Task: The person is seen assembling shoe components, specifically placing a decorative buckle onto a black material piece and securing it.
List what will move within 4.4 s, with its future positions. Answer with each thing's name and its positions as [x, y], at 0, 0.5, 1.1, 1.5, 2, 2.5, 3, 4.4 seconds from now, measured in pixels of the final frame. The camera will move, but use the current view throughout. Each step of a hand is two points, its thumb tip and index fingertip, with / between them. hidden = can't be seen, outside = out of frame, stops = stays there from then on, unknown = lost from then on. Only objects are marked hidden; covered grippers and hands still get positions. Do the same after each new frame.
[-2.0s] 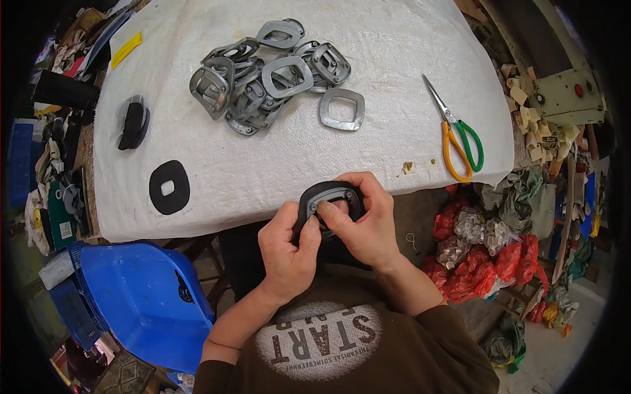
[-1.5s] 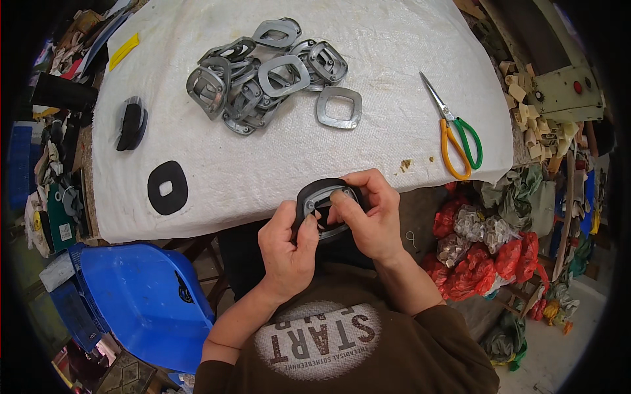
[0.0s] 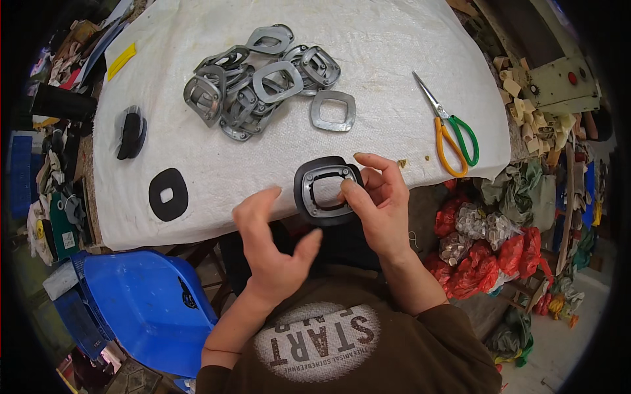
metal buckle with black fabric cover: [328, 190] [304, 202] [310, 218] [309, 212] [298, 208] [293, 213] [304, 221] [297, 224]
left hand: [314, 221]/[299, 202] [296, 215]/[292, 211] [275, 216]/[295, 213] [296, 217]/[293, 217] [282, 213]/[276, 217] [279, 216]/[273, 219] [297, 223]/[294, 213] [286, 225]/[292, 218]
right hand: [342, 189]/[349, 161] [358, 185]/[341, 176] [335, 196]/[332, 196] [331, 203]/[335, 198] [301, 238]/[316, 188] [325, 209]/[320, 194] [328, 210]/[336, 206] [332, 225]/[329, 210]

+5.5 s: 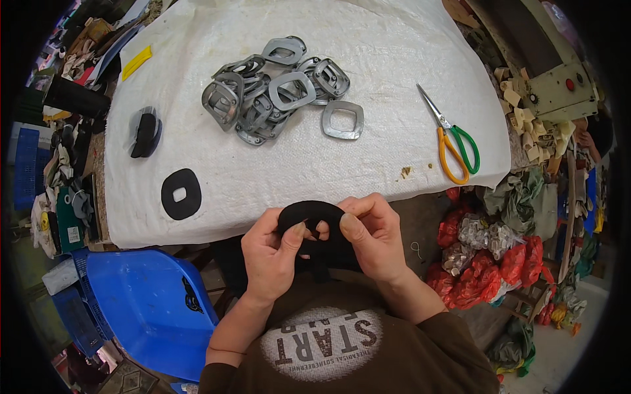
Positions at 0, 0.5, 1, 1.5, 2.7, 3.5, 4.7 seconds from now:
metal buckle with black fabric cover: [314, 223] [322, 234] [317, 227] [321, 232] [320, 240] [329, 242] [312, 217]
left hand: [302, 224]/[305, 218] [311, 235]/[314, 230] [312, 228]/[311, 222] [317, 236]/[316, 226] [319, 235]/[314, 225] [322, 239]/[324, 227] [304, 221]/[305, 217]
right hand: [347, 225]/[342, 215] [358, 232]/[345, 229] [351, 220]/[346, 220] [357, 225]/[351, 231] [349, 221]/[342, 229] [345, 223]/[338, 227] [345, 211]/[332, 202]

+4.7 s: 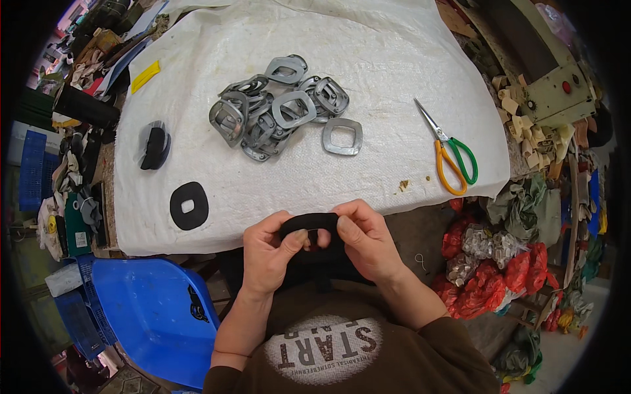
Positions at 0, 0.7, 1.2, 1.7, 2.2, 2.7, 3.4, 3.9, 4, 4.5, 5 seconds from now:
metal buckle with black fabric cover: [313, 229] [321, 250] [318, 240] [323, 248] [319, 244] [320, 242] [313, 232] [317, 235] [317, 234] [320, 244] [317, 239]
left hand: [305, 232]/[306, 229] [321, 249]/[321, 240] [315, 244]/[316, 238] [323, 249]/[323, 240] [322, 248]/[322, 232] [320, 247]/[323, 229] [306, 233]/[309, 233] [313, 239]/[315, 234] [313, 238]/[315, 233] [320, 244]/[321, 237] [320, 242]/[319, 235]
right hand: [343, 223]/[331, 214] [351, 240]/[342, 247] [350, 233]/[347, 238] [351, 233]/[339, 233] [343, 232]/[341, 238] [353, 227]/[337, 219] [348, 232]/[339, 235] [352, 226]/[343, 233] [351, 232]/[345, 238] [347, 238]/[335, 235] [347, 230]/[341, 234]

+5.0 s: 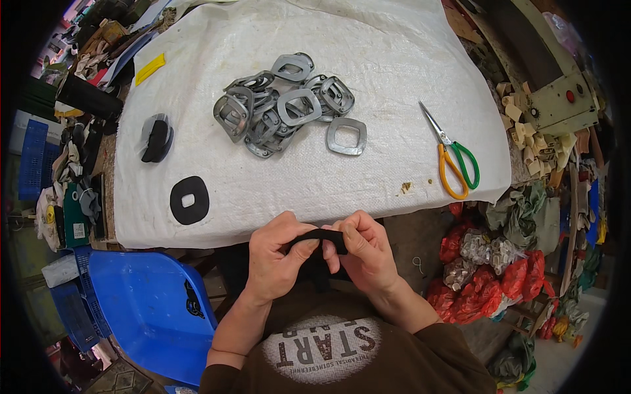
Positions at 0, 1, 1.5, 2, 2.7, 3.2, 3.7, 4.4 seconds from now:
metal buckle with black fabric cover: [317, 237] [317, 244] [316, 235] [319, 227] [318, 225] [317, 231] [323, 248] [323, 250]
left hand: [320, 241]/[320, 234] [322, 247]/[321, 236] [323, 240]/[325, 227] [311, 230]/[308, 227] [307, 230]/[306, 226] [309, 235]/[304, 229] [317, 245]/[315, 234] [323, 247]/[317, 238]
right hand: [349, 230]/[343, 234] [348, 232]/[345, 239] [352, 228]/[344, 230] [351, 222]/[346, 226] [346, 231]/[342, 226] [348, 232]/[341, 236] [353, 248]/[340, 242] [351, 243]/[347, 249]

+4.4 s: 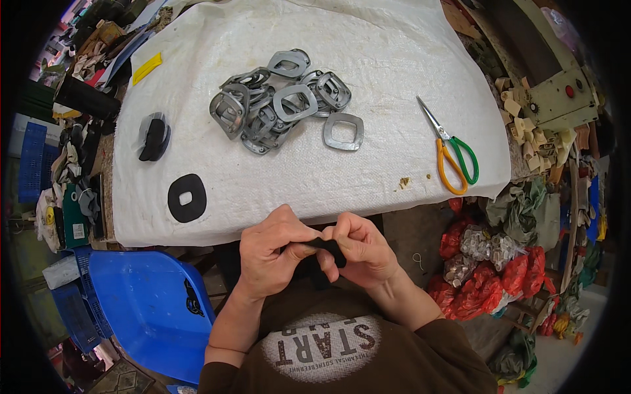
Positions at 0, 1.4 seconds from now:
metal buckle with black fabric cover: [319, 246] [315, 229]
left hand: [319, 243]/[314, 234] [318, 232]/[310, 212]
right hand: [347, 239]/[344, 245] [347, 238]/[340, 231]

